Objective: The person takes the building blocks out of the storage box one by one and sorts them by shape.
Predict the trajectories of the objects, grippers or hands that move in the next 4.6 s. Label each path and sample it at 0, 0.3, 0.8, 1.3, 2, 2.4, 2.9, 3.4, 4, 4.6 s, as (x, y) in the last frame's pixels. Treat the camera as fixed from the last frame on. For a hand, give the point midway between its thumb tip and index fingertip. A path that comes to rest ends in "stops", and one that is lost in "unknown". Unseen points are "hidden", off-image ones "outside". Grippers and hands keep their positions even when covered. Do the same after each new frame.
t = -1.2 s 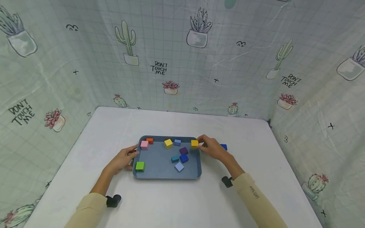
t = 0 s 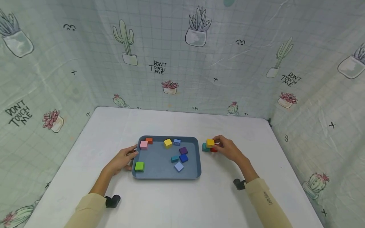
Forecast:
golden yellow cube: (210, 143) (213, 143) (218, 141) (222, 141) (230, 143) (233, 147) stops
right hand: (212, 144) (215, 143) (219, 142) (224, 142) (232, 143) (235, 147) (234, 148) (232, 149) (233, 148) (233, 142)

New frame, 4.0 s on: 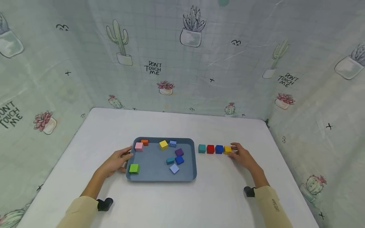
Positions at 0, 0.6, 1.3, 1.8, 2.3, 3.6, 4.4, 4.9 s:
right hand: (229, 149) (229, 143) (204, 145) (200, 149) (195, 150) (185, 148) (180, 147) (180, 147)

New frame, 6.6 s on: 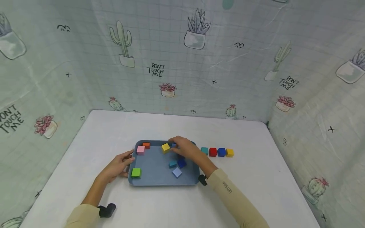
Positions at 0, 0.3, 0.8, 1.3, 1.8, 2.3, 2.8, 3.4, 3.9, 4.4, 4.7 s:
light yellow cube: (165, 148) (165, 148) (165, 148) (165, 148) (166, 150) (165, 150) (171, 144) (188, 142) (200, 144) (211, 142) (217, 143)
right hand: (168, 147) (168, 147) (167, 148) (167, 150) (166, 149) (166, 149) (172, 144) (189, 143) (201, 145) (212, 144) (218, 145)

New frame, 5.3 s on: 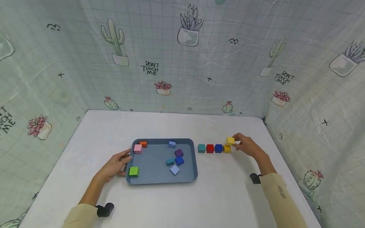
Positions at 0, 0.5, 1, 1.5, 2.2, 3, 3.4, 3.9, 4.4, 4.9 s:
light yellow cube: (230, 141) (237, 145) (235, 148) stops
right hand: (231, 142) (239, 146) (237, 150) (240, 147) (225, 140) (186, 148) (177, 158) (177, 161) stops

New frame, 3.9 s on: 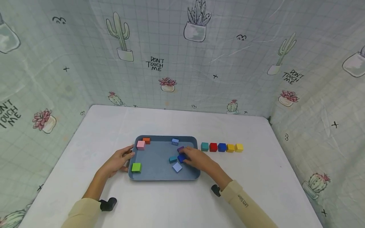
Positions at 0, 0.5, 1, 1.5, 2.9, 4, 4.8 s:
dark blue flat square block: (181, 158) (182, 157) (183, 159) (183, 159) (204, 152) (205, 159) (206, 159)
right hand: (180, 159) (181, 159) (182, 161) (183, 160) (205, 154) (204, 158) (185, 151)

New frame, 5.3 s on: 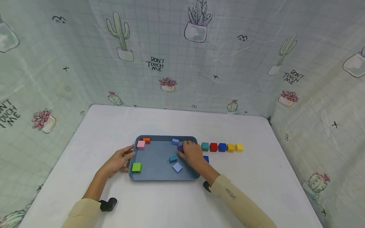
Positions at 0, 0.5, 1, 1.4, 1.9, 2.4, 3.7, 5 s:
purple flat square block: (180, 148) (181, 147) (181, 149) (184, 148) (192, 148) (200, 147) (215, 159) hidden
right hand: (180, 150) (183, 150) (182, 151) (184, 151) (192, 149) (200, 149) (216, 161) (194, 161)

